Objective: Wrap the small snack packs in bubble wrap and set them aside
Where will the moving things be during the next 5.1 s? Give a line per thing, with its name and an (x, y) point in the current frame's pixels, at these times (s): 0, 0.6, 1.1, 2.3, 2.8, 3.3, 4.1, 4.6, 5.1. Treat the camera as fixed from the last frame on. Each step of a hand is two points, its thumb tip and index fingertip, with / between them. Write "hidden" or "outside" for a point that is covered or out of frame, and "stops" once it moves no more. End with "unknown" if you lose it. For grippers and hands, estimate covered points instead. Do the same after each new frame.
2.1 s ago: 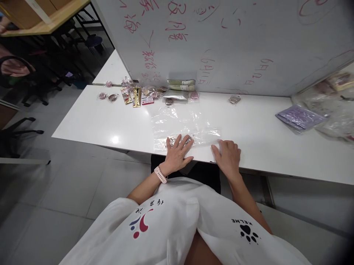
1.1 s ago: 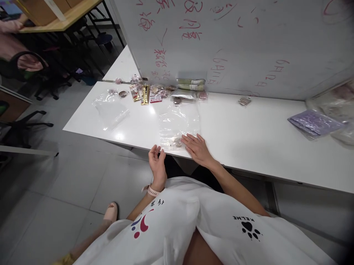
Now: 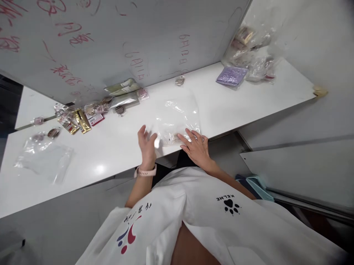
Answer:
clear plastic wrap with small snack pack: (177, 124) (180, 123) (187, 123) (190, 119) (188, 130) (186, 119) (183, 114) (189, 99) (290, 58)
left hand: (156, 132)/(148, 124) (166, 139)/(162, 144) (188, 144)/(188, 129) (190, 123)/(188, 119) (186, 143)/(186, 135) (180, 120)/(178, 113) (183, 110)/(180, 108) (170, 107)/(170, 105) (171, 108)/(172, 105)
right hand: (182, 144)/(178, 134) (182, 144)/(177, 134) (184, 145)/(179, 138) (196, 120)/(196, 115) (197, 139)/(193, 131) (190, 121)/(189, 118) (186, 117)/(183, 109) (193, 104)/(190, 102) (277, 68)/(297, 57)

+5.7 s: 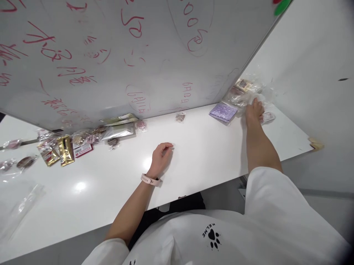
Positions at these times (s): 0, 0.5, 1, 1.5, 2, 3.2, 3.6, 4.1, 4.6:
clear plastic wrap with small snack pack: (265, 123) (250, 126) stops
clear plastic wrap sheet: (17, 206) (17, 206) (2, 222) (169, 181) (162, 186) (154, 208) (149, 200) (181, 150) (174, 169)
left hand: (170, 150)/(172, 147) (135, 166)/(131, 157) (73, 200)/(54, 197) (163, 201)/(158, 184) (147, 200)/(139, 182) (167, 189)/(158, 200) (174, 199)/(160, 212) (133, 164)/(139, 168) (123, 133)/(126, 133)

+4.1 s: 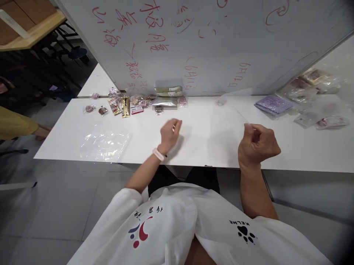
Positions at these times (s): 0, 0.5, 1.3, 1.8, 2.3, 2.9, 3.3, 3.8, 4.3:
clear plastic wrap sheet: (235, 110) (211, 136) (209, 151) (201, 149) (205, 146) (207, 138) (207, 137) (207, 142) (208, 149)
pale green and silver pouches: (165, 101) (168, 99) (186, 155) (196, 149) (200, 142) (203, 142) (203, 143) (204, 144) (205, 148)
left hand: (180, 121)/(181, 127) (169, 101)/(170, 102) (185, 144)/(183, 145) (194, 142)/(189, 149) (193, 142)/(187, 131) (194, 139)/(196, 125) (201, 130)/(202, 120) (204, 126)/(205, 129) (196, 139)/(206, 136)
right hand: (247, 124)/(246, 127) (208, 139)/(206, 141) (205, 139)/(206, 147) (195, 142)/(193, 144) (213, 141)/(217, 130) (204, 143)/(202, 133) (205, 144)/(202, 135) (205, 144)/(202, 136) (211, 144)/(208, 135)

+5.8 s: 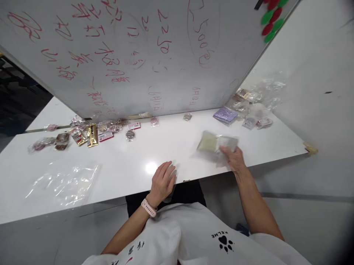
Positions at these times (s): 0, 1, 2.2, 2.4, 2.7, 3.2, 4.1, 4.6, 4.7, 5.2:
clear plastic wrap sheet: (217, 145) (241, 96) (238, 100) stops
pale green and silver pouches: (217, 144) (242, 94) (238, 100) stops
clear plastic wrap sheet: (64, 184) (64, 184) (156, 164) (164, 168) (192, 171) (174, 163) (156, 160) stops
round brown wrapped snack: (131, 135) (131, 135) (131, 135) (131, 135) (131, 135) (131, 135) (134, 132) (146, 134) stops
red and white snack pack: (134, 126) (134, 126) (134, 126) (134, 126) (134, 126) (134, 126) (134, 126) (134, 126) (134, 126) (108, 131)
left hand: (173, 176)/(176, 168) (171, 172)/(176, 167) (177, 185)/(171, 168) (156, 174)/(150, 160) (150, 179)/(144, 166) (136, 159)/(134, 164) (136, 130)/(138, 121) (148, 130)/(149, 125) (143, 129)/(144, 123) (115, 135)/(113, 129)
right hand: (220, 146)/(222, 142) (235, 98)/(243, 97) (178, 163)/(175, 158) (180, 160)/(180, 158) (203, 156)/(206, 157) unknown

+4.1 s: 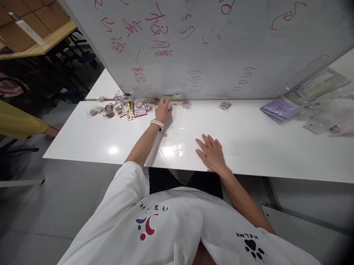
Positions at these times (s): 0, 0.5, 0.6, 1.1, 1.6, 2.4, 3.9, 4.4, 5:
clear plastic wrap sheet: (191, 144) (191, 144) (191, 144) (191, 144) (191, 144) (183, 147) (181, 150) (175, 151) (173, 148)
round brown wrapped snack: (165, 112) (177, 116) stops
red and white snack pack: (168, 106) (168, 106) (166, 106) (143, 107) (139, 115) (198, 147) (200, 148) (194, 149) (192, 147)
red and white snack pack: (141, 113) (141, 113) (141, 113) (141, 115) (141, 118) (197, 148) (200, 149) (194, 150) (192, 149)
left hand: (167, 111)/(170, 102) (179, 112)/(180, 107) (173, 111)/(175, 104) (148, 112)/(147, 106) (144, 118)/(142, 114) (196, 151)/(198, 144) (193, 149)/(196, 144) (167, 142)/(168, 135) (147, 155)/(138, 148)

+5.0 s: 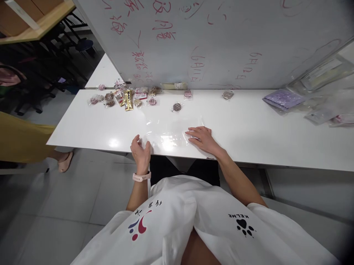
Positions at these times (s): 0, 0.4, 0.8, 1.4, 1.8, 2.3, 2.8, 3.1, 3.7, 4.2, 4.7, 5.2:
clear plastic wrap sheet: (174, 134) (174, 135) (176, 135) (184, 136) (186, 135) (186, 136) (196, 129) (197, 129) (196, 136) (196, 143) (194, 144) (196, 138)
red and white snack pack: (192, 135) (192, 137) (192, 137) (192, 137) (192, 137) (192, 138) (198, 137) (198, 138) (194, 141) (196, 150) (193, 151) (195, 141)
red and white snack pack: (192, 137) (192, 138) (192, 138) (192, 139) (192, 138) (192, 139) (198, 138) (198, 140) (194, 141) (196, 151) (193, 152) (195, 142)
left hand: (148, 142)/(140, 135) (147, 133)/(135, 128) (156, 128)/(150, 132) (171, 134)/(171, 133) (182, 140)/(183, 140) (172, 136)/(171, 137) (195, 140)/(197, 141) (196, 140)/(199, 140) (190, 145)/(196, 133) (194, 159)/(198, 139) (192, 157)/(195, 146) (195, 129)/(192, 131)
right hand: (189, 139)/(184, 135) (187, 150)/(185, 134) (186, 152)/(185, 136) (186, 151)/(185, 136) (186, 151)/(183, 136) (185, 149)/(184, 139) (193, 142)/(191, 131) (197, 142)/(204, 122) (193, 153)/(193, 137) (193, 158)/(194, 141) (195, 156)/(193, 148) (200, 134)/(201, 137)

